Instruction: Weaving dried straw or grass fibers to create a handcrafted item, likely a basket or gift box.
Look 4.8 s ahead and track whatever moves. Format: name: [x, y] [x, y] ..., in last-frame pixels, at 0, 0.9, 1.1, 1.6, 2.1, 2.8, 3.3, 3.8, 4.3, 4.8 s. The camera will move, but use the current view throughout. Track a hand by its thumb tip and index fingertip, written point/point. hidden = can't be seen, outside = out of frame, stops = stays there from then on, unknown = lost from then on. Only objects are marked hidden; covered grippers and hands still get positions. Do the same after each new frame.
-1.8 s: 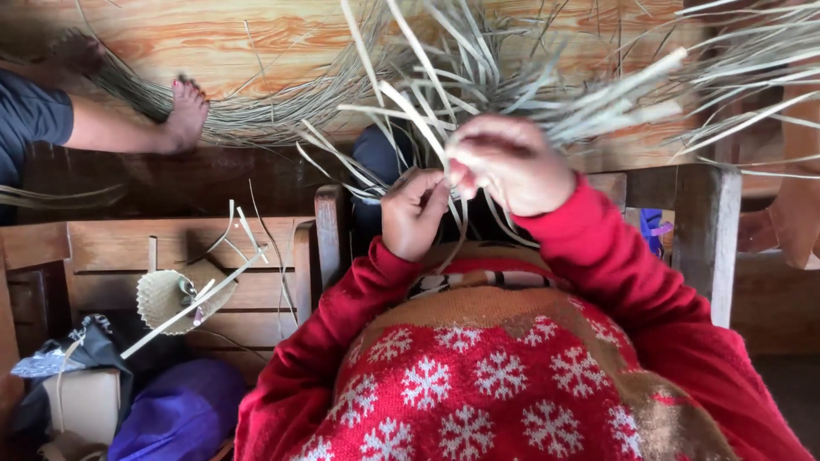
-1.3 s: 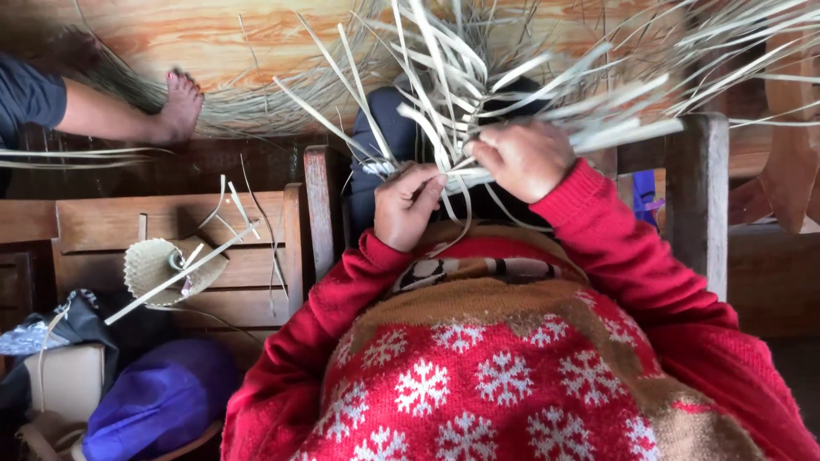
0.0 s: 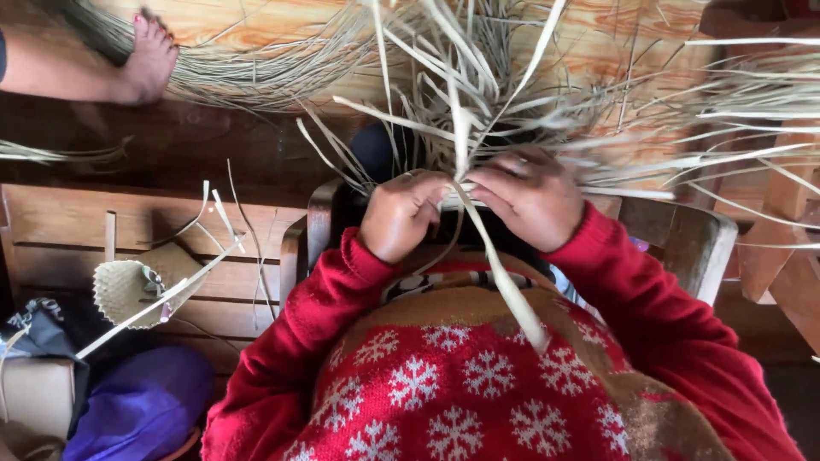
partly woven straw piece with loose ends: [461, 143] [482, 129] [484, 141] [481, 135] [489, 138] [483, 130] [489, 144] [489, 147] [481, 116] [491, 144]
left hand: [443, 192]/[453, 189] [464, 196]/[472, 194] [460, 191]/[465, 188] [455, 178]/[458, 173] [478, 191]/[461, 193] [466, 180]/[465, 177] [469, 176]/[464, 178] [470, 174]/[469, 173] [460, 173]/[448, 172] [466, 174]/[455, 186]
right hand: [469, 185]/[468, 178] [469, 187]/[473, 186] [475, 203]/[482, 206] [486, 195]/[480, 200] [509, 182]/[507, 173] [488, 173]/[484, 174] [493, 199]/[475, 208] [500, 204]/[492, 211] [453, 170]/[456, 156] [378, 290]/[379, 286]

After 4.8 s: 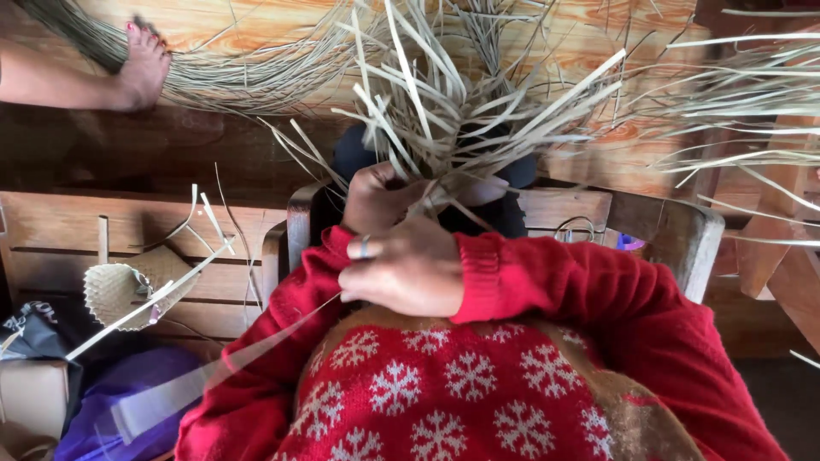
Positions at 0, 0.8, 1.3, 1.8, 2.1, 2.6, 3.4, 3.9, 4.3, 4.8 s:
partly woven straw piece with loose ends: [448, 143] [429, 139] [432, 144] [435, 141] [433, 141] [431, 141] [436, 134] [434, 145] [429, 129] [437, 140]
left hand: [430, 174]/[420, 187] [403, 199]/[415, 200] [420, 205]/[425, 206] [427, 207]/[431, 203] [426, 209]/[430, 204] [427, 213]/[431, 210] [439, 214]/[439, 217] [421, 200]/[419, 208] [427, 202]/[429, 207] [426, 206]/[428, 208]
right hand: [342, 292]/[343, 288] [434, 196]/[422, 185] [435, 197]/[438, 196] [428, 183]/[435, 202] [424, 184]/[436, 192] [436, 160]/[429, 183] [427, 191]/[427, 195] [445, 175]/[444, 189] [419, 191]/[410, 191] [432, 194]/[432, 190]

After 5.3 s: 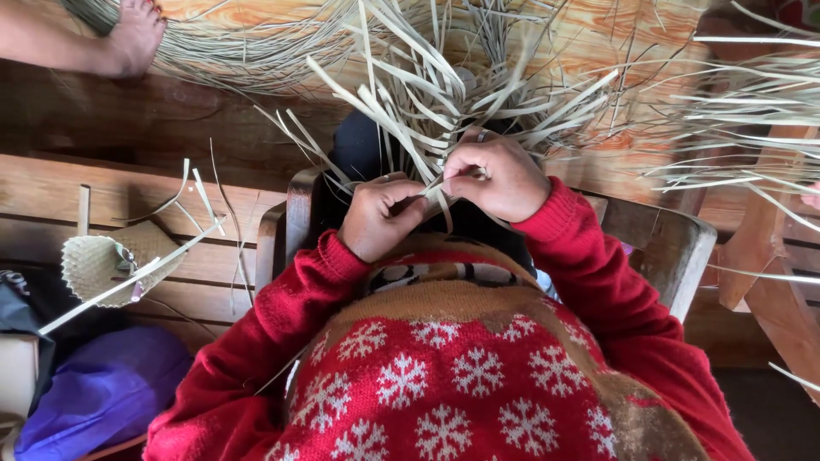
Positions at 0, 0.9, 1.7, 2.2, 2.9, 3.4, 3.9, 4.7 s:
partly woven straw piece with loose ends: [448, 133] [448, 122] [450, 115] [454, 114] [455, 115] [456, 116] [460, 127] [463, 125]
left hand: [427, 198]/[435, 199] [413, 185]/[423, 198] [433, 178]/[446, 178] [439, 174]/[444, 164] [439, 172]/[438, 162] [445, 175]/[450, 166] [436, 179]/[439, 177] [439, 188]/[440, 179]
right hand: [443, 187]/[446, 179] [433, 182]/[436, 181] [443, 168]/[446, 165] [444, 166]/[449, 161] [441, 167]/[445, 164] [444, 167]/[450, 163] [442, 174]/[451, 169] [440, 173]/[451, 174]

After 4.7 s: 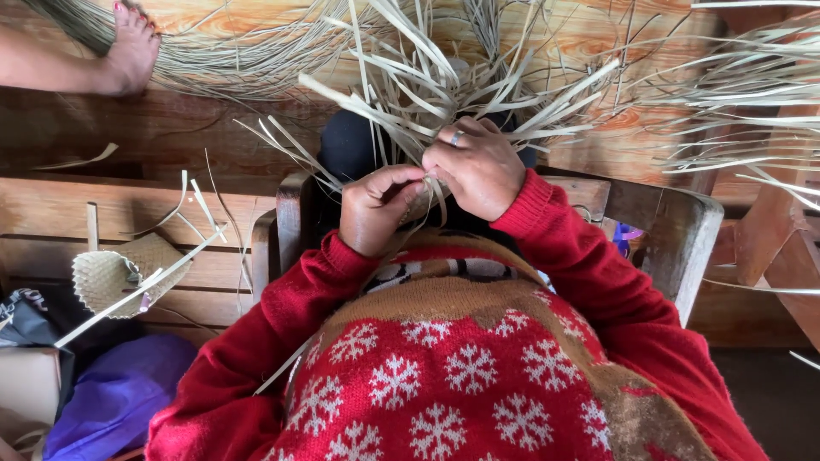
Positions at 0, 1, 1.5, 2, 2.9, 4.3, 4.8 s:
left hand: [425, 183]/[424, 174] [422, 172]/[428, 172] [411, 165]/[433, 171] [430, 173]/[439, 173] [442, 169]/[444, 161] [439, 171]/[442, 163] [445, 180]/[453, 184]
right hand: [424, 168]/[436, 168] [440, 162]/[441, 164] [440, 167]/[440, 167] [440, 164]/[443, 162] [453, 158]/[454, 161] [455, 159]/[453, 160] [448, 160]/[454, 174]

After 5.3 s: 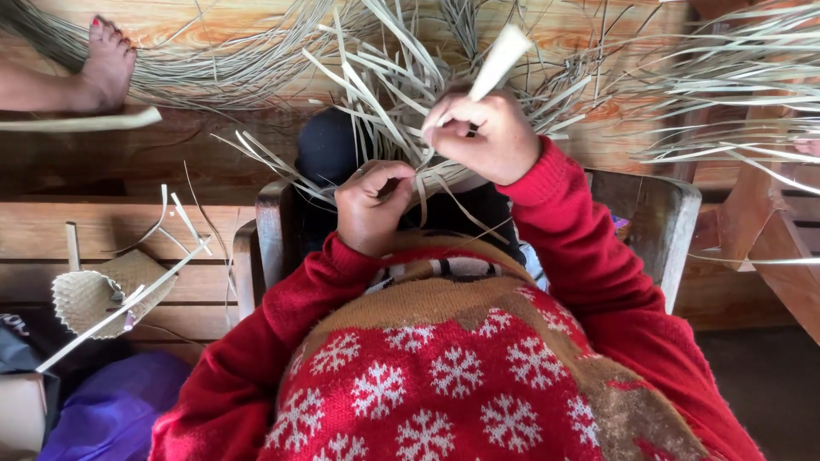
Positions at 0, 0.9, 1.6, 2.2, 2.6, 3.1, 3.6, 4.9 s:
partly woven straw piece with loose ends: [425, 128] [422, 111] [407, 121] [425, 127] [430, 132] [423, 118] [424, 114] [416, 131]
left hand: [407, 176]/[414, 174] [405, 174]/[408, 167] [390, 162]/[393, 152] [400, 175]/[406, 168] [400, 174]/[409, 177] [411, 188]/[417, 183] [414, 185]/[414, 178] [387, 172]/[395, 168]
right hand: [425, 128]/[424, 132] [402, 143]/[409, 140] [397, 197]/[399, 197] [409, 190]/[413, 190] [457, 128]/[454, 112] [417, 160]/[440, 174] [399, 147]/[418, 151] [405, 198]/[415, 191]

